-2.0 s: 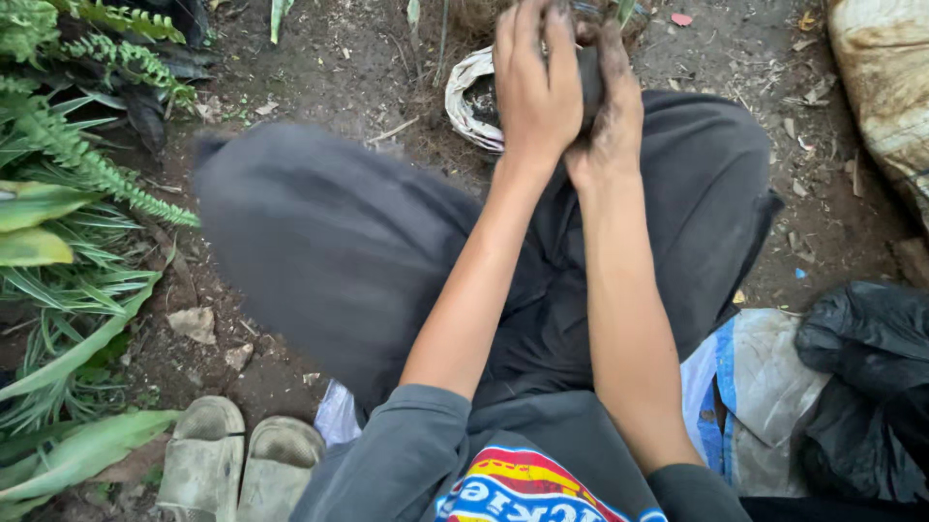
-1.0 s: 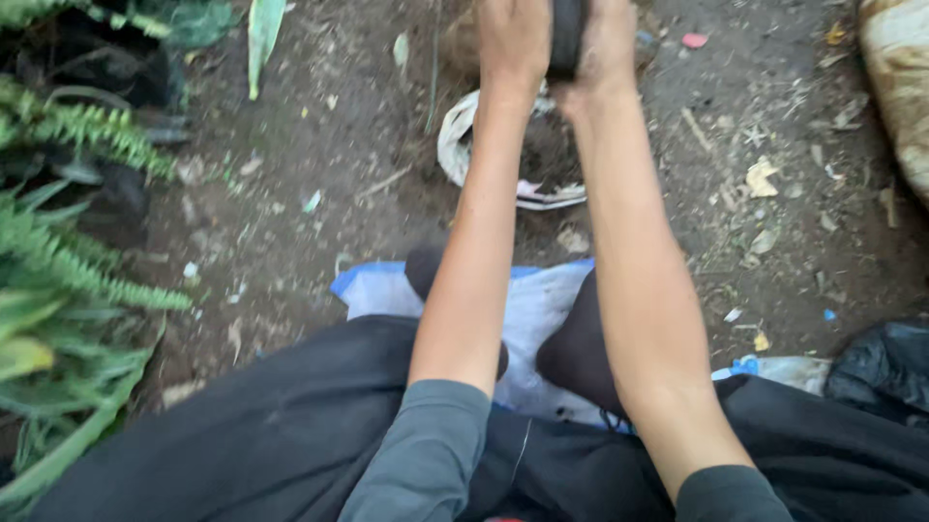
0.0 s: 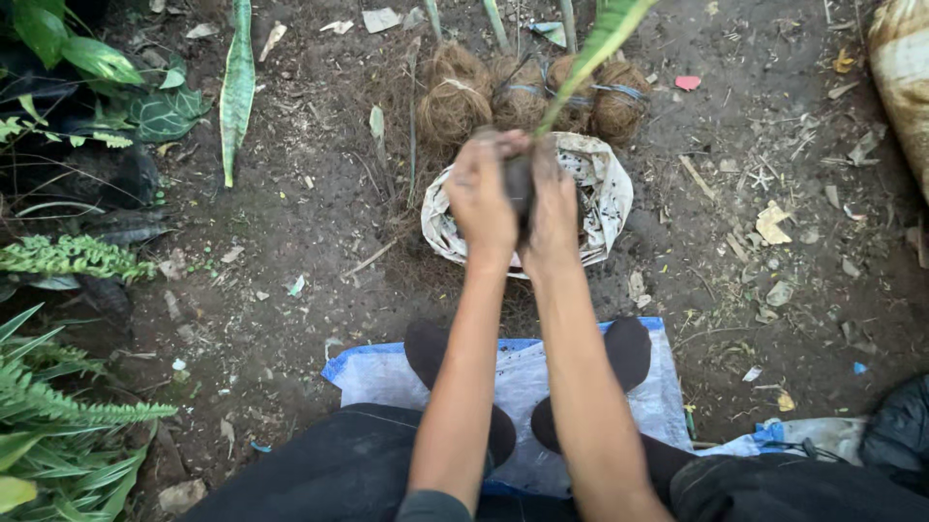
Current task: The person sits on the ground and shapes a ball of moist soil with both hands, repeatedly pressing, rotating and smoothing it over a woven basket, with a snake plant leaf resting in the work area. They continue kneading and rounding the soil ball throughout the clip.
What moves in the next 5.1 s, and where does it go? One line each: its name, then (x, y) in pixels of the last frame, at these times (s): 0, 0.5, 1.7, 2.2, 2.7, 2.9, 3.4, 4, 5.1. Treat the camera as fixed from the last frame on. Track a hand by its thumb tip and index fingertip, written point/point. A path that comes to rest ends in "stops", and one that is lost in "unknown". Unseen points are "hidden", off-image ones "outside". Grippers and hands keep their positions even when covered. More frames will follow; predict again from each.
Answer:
soil ball with snake plant leaf: (520, 181) (525, 238) (515, 251) (509, 249) (500, 222) (471, 233) (451, 237) stops
clump of dark soil: hidden hidden hidden hidden hidden hidden hidden (565, 204) (560, 175)
left hand: (490, 143)/(514, 140) (504, 204)/(519, 199) (481, 222)/(481, 199) (444, 208)/(434, 194) (510, 212)/(490, 189) (478, 207)/(468, 191) (444, 207)/(434, 196) (444, 212)/(442, 197) (461, 205)/(455, 196)
right hand: (548, 142)/(517, 149) (531, 205)/(517, 200) (517, 220)/(507, 226) (534, 228)/(511, 210) (554, 202)/(514, 188) (614, 160)/(562, 156) (520, 205)/(524, 176) (548, 217)/(560, 200) (562, 184)/(573, 162)

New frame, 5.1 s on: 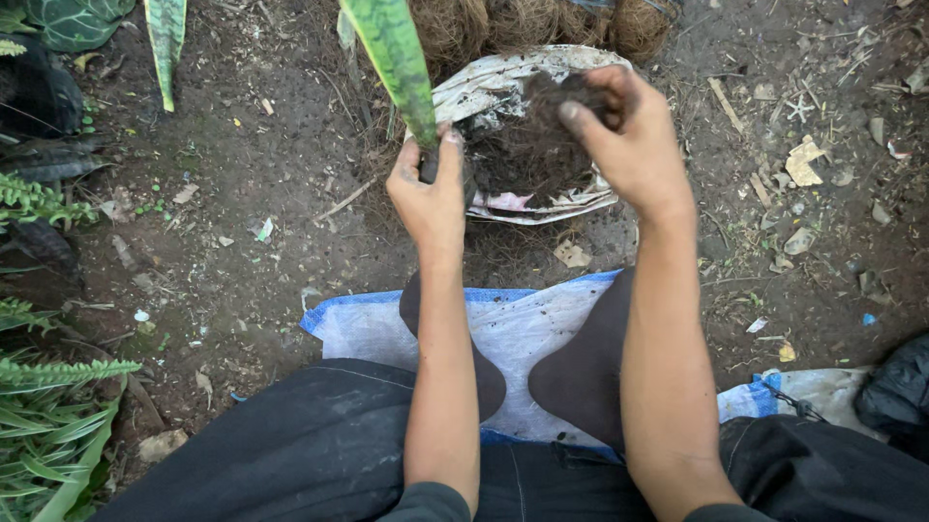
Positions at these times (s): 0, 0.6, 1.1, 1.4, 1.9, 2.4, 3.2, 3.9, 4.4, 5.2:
soil ball with snake plant leaf: (447, 171) (484, 187) (487, 185) (482, 185) (465, 177) (481, 183) (493, 179) (477, 156) (483, 147) (493, 150)
clump of dark soil: (566, 101) (543, 139) (511, 119) (517, 119) (576, 87) (560, 108) (544, 148) (549, 139) (535, 127) hidden
left hand: (451, 137)/(443, 125) (502, 149)/(502, 136) (489, 142)/(487, 128) (481, 138)/(476, 122) (448, 132)/(445, 123) (484, 137)/(477, 116) (509, 149)/(507, 140) (460, 146)/(451, 100) (459, 136)/(455, 88) (458, 139)/(481, 95)
right hand: (567, 112)/(582, 85) (541, 144)/(536, 120) (511, 143)/(524, 106) (536, 119)/(540, 103) (604, 82)/(613, 83) (562, 99)/(560, 91) (538, 147)/(534, 150) (552, 144)/(556, 142) (534, 147)/(550, 132) (516, 169)/(519, 104)

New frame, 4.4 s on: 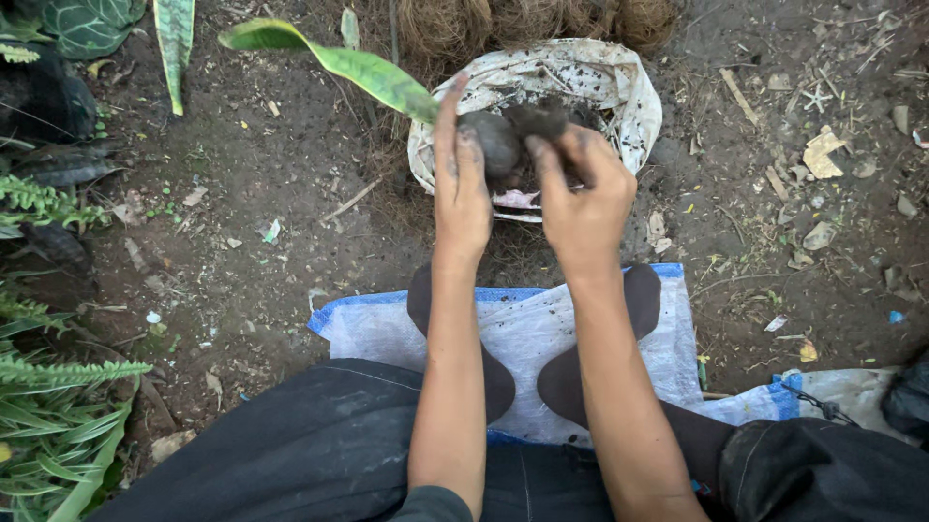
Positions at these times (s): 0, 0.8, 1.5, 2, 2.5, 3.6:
soil ball with snake plant leaf: (489, 145) (499, 147) (590, 106) (563, 128) (485, 80) (515, 214)
left hand: (464, 134)/(460, 86) (463, 137)/(486, 92) (573, 77)/(576, 44) (520, 37)/(563, 11) outside (490, 187)/(500, 177)
right hand: (541, 144)/(557, 128) (522, 166)/(525, 101) (642, 60)/(575, 70) (566, 82)/(571, 44) outside (517, 193)/(504, 189)

